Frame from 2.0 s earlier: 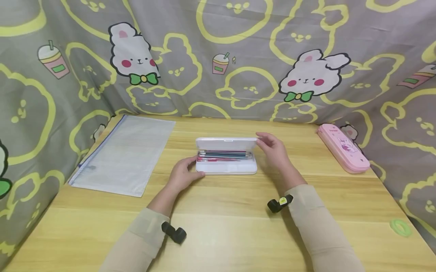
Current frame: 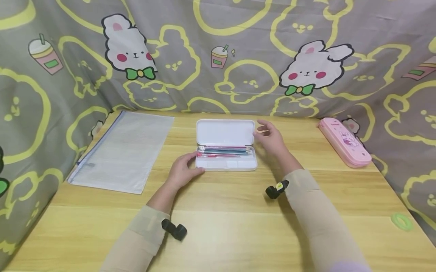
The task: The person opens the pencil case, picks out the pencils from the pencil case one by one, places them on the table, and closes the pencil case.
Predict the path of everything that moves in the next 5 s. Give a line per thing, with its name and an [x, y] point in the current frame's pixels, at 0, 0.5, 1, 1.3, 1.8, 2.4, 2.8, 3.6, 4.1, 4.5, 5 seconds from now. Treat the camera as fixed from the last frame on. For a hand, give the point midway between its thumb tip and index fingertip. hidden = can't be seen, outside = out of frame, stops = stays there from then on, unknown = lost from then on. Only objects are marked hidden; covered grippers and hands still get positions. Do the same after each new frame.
black pencil: hidden hidden hidden hidden hidden [229, 145] [272, 147] [296, 153] stops
right hand: [256, 127] [245, 150] [242, 152] [242, 153] [243, 153] [251, 149] [290, 151] [314, 157] [305, 149] [268, 148] [244, 151]

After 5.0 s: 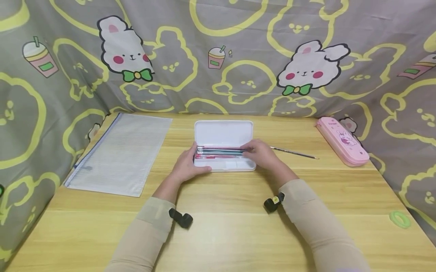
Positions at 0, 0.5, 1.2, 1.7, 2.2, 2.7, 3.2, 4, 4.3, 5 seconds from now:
teal green pencil: hidden hidden [223, 153] [244, 147] [280, 152] [293, 156] [293, 156] [299, 157] stops
right hand: [243, 151] [240, 152] [241, 152] [264, 148] [297, 155] [309, 160] [309, 160] [295, 151] [270, 148] [242, 153]

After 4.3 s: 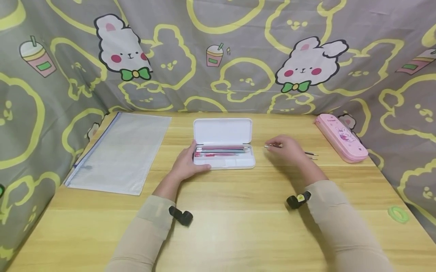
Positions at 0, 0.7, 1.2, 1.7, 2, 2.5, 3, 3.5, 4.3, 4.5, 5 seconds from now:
teal green pencil: hidden hidden hidden [221, 147] [226, 143] [253, 144] [287, 150] [287, 156] stops
right hand: [269, 146] [241, 151] [239, 151] [239, 149] [246, 148] [273, 148] [305, 158] [305, 161] [301, 158] [293, 154] [262, 149]

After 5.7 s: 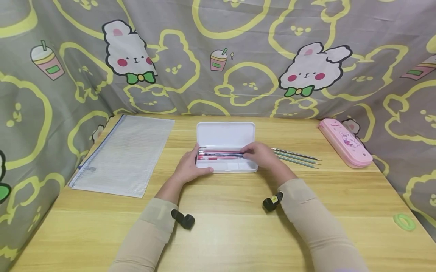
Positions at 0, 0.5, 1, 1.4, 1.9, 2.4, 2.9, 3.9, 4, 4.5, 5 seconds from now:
red pencil: hidden hidden [226, 153] [235, 148] [272, 152] [293, 162] [295, 166] stops
right hand: [243, 154] [241, 154] [241, 154] [255, 151] [288, 154] [309, 167] [309, 171] [291, 158] [283, 155] [251, 151] [242, 154]

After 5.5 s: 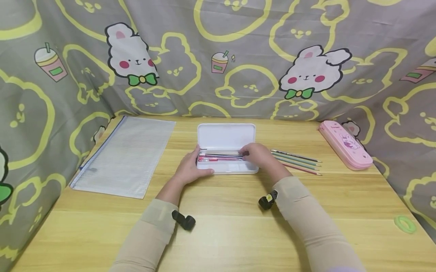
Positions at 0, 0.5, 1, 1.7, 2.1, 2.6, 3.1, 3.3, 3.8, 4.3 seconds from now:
pale yellow pencil: hidden hidden [226, 153] [239, 153] [264, 158] [294, 168] [298, 172] [297, 173] [297, 174] [303, 179]
right hand: [242, 156] [241, 156] [241, 156] [257, 153] [280, 157] [307, 170] [311, 176] [311, 177] [310, 178] [289, 162]

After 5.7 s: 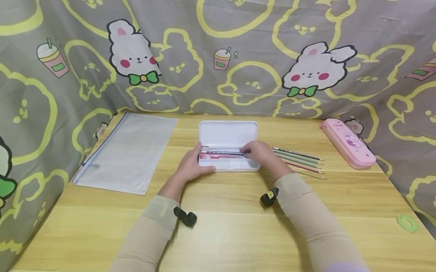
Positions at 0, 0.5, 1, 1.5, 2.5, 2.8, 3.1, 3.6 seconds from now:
dark blue pencil: [228, 152] [228, 151] [237, 147] [271, 153] [296, 172] stops
right hand: [243, 153] [244, 153] [256, 151] [284, 157] [316, 180] [317, 181] [316, 182] [309, 173]

